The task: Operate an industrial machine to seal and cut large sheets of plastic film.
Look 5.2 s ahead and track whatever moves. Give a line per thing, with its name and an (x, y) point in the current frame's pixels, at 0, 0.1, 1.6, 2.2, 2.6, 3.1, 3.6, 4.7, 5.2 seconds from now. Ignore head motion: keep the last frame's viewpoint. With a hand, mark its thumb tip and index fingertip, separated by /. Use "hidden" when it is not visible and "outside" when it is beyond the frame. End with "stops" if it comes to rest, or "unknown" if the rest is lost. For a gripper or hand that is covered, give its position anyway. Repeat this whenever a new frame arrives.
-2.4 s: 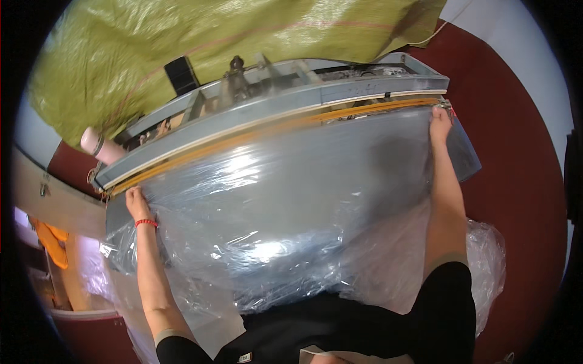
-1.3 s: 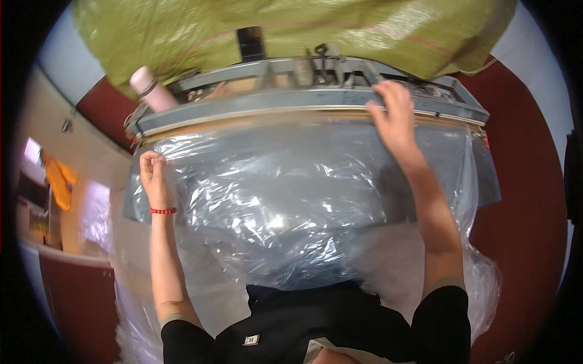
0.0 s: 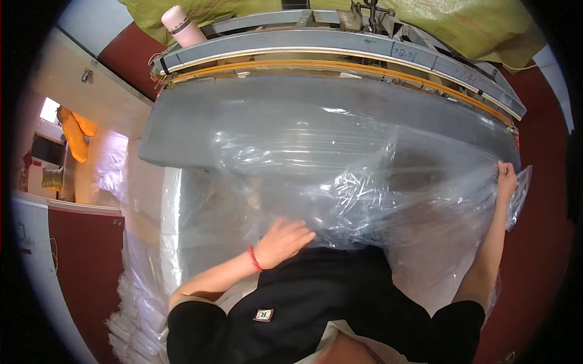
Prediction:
clear plastic film sheet: (351, 191) (349, 190) (341, 173) (352, 145) (366, 144) (393, 160) (415, 195) (502, 285) (448, 263)
left hand: (299, 247)/(309, 236) (301, 238)/(309, 230) (229, 104)/(225, 104) (209, 71)/(212, 75) (195, 77)/(196, 79) (176, 130)/(176, 128) (370, 217)/(380, 204) (262, 214)/(267, 207) (242, 227)/(246, 222)
right hand: (500, 161)/(503, 168) (501, 161)/(503, 167) (502, 163)/(504, 170) (487, 110)/(487, 115) (492, 114)/(493, 116) (502, 231)/(501, 231) (494, 272)/(493, 273) (482, 229)/(486, 223) (470, 265)/(474, 265)

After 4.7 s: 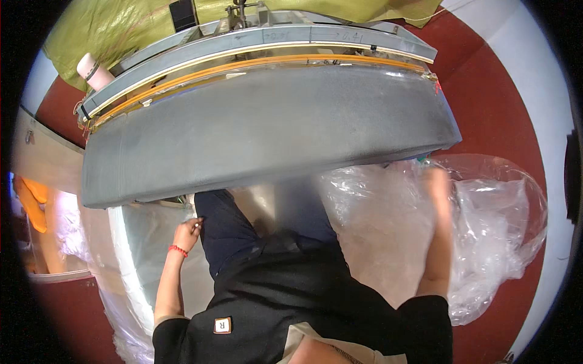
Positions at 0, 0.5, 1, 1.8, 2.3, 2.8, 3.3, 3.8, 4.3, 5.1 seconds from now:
clear plastic film sheet: (474, 223) (410, 224) hidden hidden hidden hidden hidden hidden hidden hidden
clear plastic film sheet: hidden hidden (161, 249) (128, 269) (151, 247) (215, 213) (198, 174) (258, 146) (266, 145) (162, 244)
left hand: (199, 230)/(201, 222) (187, 249)/(189, 242) (147, 223)/(145, 215) (180, 242)/(177, 241) (182, 185)/(174, 183) (107, 205)/(109, 194) (110, 164)/(101, 156) (129, 134)/(120, 127) (101, 159)/(94, 153) (178, 354)/(179, 356)
right hand: (427, 179)/(430, 172) (435, 218)/(438, 216) unknown

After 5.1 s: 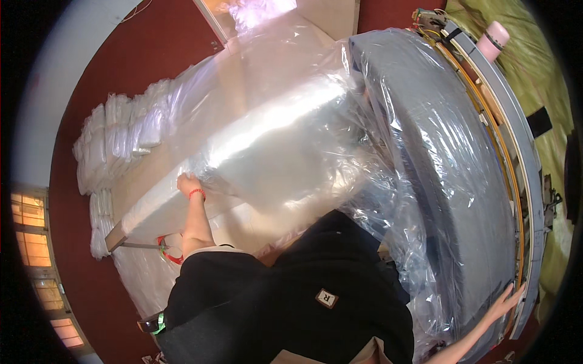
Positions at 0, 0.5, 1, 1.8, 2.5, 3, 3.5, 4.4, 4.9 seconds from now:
clear plastic film sheet: (364, 173) (360, 175) (382, 163) (471, 298) (437, 264) (463, 300) (439, 271) (459, 303) (460, 287)
left hand: (191, 173)/(188, 174) (175, 152)/(176, 150) (487, 220)/(507, 219) (503, 154)/(499, 155) (481, 146)/(474, 148) (482, 147)/(476, 149) unknown
right hand: (514, 286)/(526, 284) (509, 287)/(518, 284) (462, 260)/(478, 220) outside (450, 358)/(457, 361) outside (430, 356)/(429, 354) outside (477, 345)/(472, 349)

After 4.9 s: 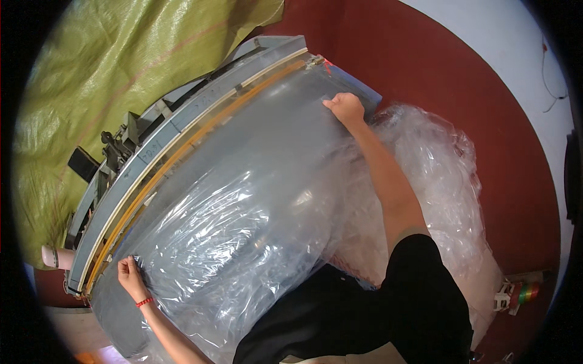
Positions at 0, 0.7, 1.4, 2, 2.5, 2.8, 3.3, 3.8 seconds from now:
clear plastic film sheet: (251, 223) (229, 265) (193, 279) (204, 282) (203, 257) (210, 232) (205, 223) (193, 248)
left hand: (128, 256)/(132, 263) (146, 295)/(148, 295) (98, 302)/(99, 301) (118, 286)/(103, 276) (86, 285)/(86, 283) (95, 286)/(99, 288) (93, 284)/(95, 286) (92, 289)/(93, 289)
right hand: (327, 104)/(335, 104) (329, 92)/(333, 90) (351, 78)/(356, 79) (400, 77)/(403, 75) (377, 56)/(372, 56) (313, 64)/(316, 67) (311, 62)/(313, 63) (316, 58)/(316, 60)

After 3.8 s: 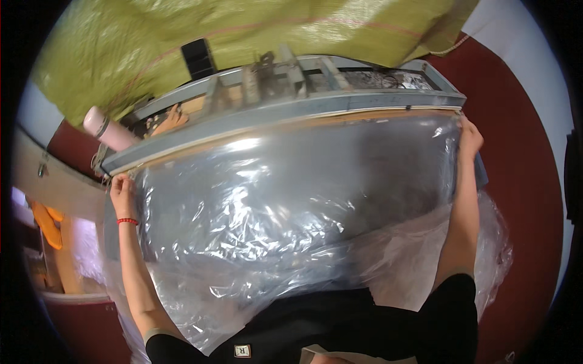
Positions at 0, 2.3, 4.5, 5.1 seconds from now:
clear plastic film sheet: (291, 214) (378, 233) (300, 218) (302, 202)
left hand: (124, 176)/(126, 177) (414, 191)/(412, 188) (129, 177)/(136, 182) (119, 174)/(121, 179)
right hand: (469, 118)/(467, 119) (481, 153)/(481, 156) (475, 130)/(474, 136) (453, 112)/(454, 114)

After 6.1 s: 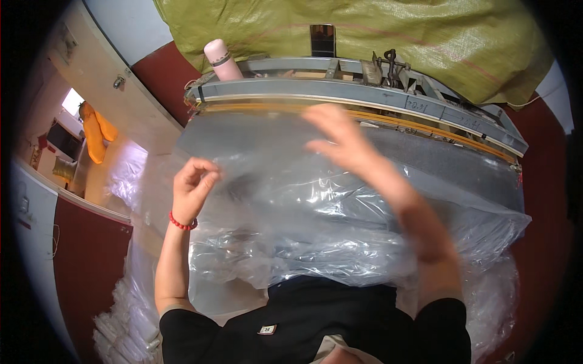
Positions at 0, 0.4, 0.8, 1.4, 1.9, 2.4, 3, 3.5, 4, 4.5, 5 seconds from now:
clear plastic film sheet: (319, 209) (313, 223) (359, 251) (401, 221) (416, 239) (422, 244) (371, 226) (362, 225) (363, 223) (378, 207) (376, 192)
left hand: (215, 174)/(214, 171) (179, 223)/(177, 222) (161, 176)/(161, 174) (200, 134)/(186, 131) (473, 220)/(468, 218) (473, 246)/(478, 246) (274, 223)/(275, 219) (290, 176)/(283, 159) (291, 149)/(283, 134) (242, 111)/(245, 116) (234, 103)/(234, 111)
right hand: (319, 139)/(318, 120) (402, 156)/(403, 156) (528, 220)/(527, 224) (520, 212)/(522, 216) (521, 212)/(520, 213) (521, 209)/(520, 213) (522, 210)/(524, 213) (523, 209)/(523, 213) (532, 219)/(530, 219) (513, 173)/(512, 175) (502, 155)/(503, 159)

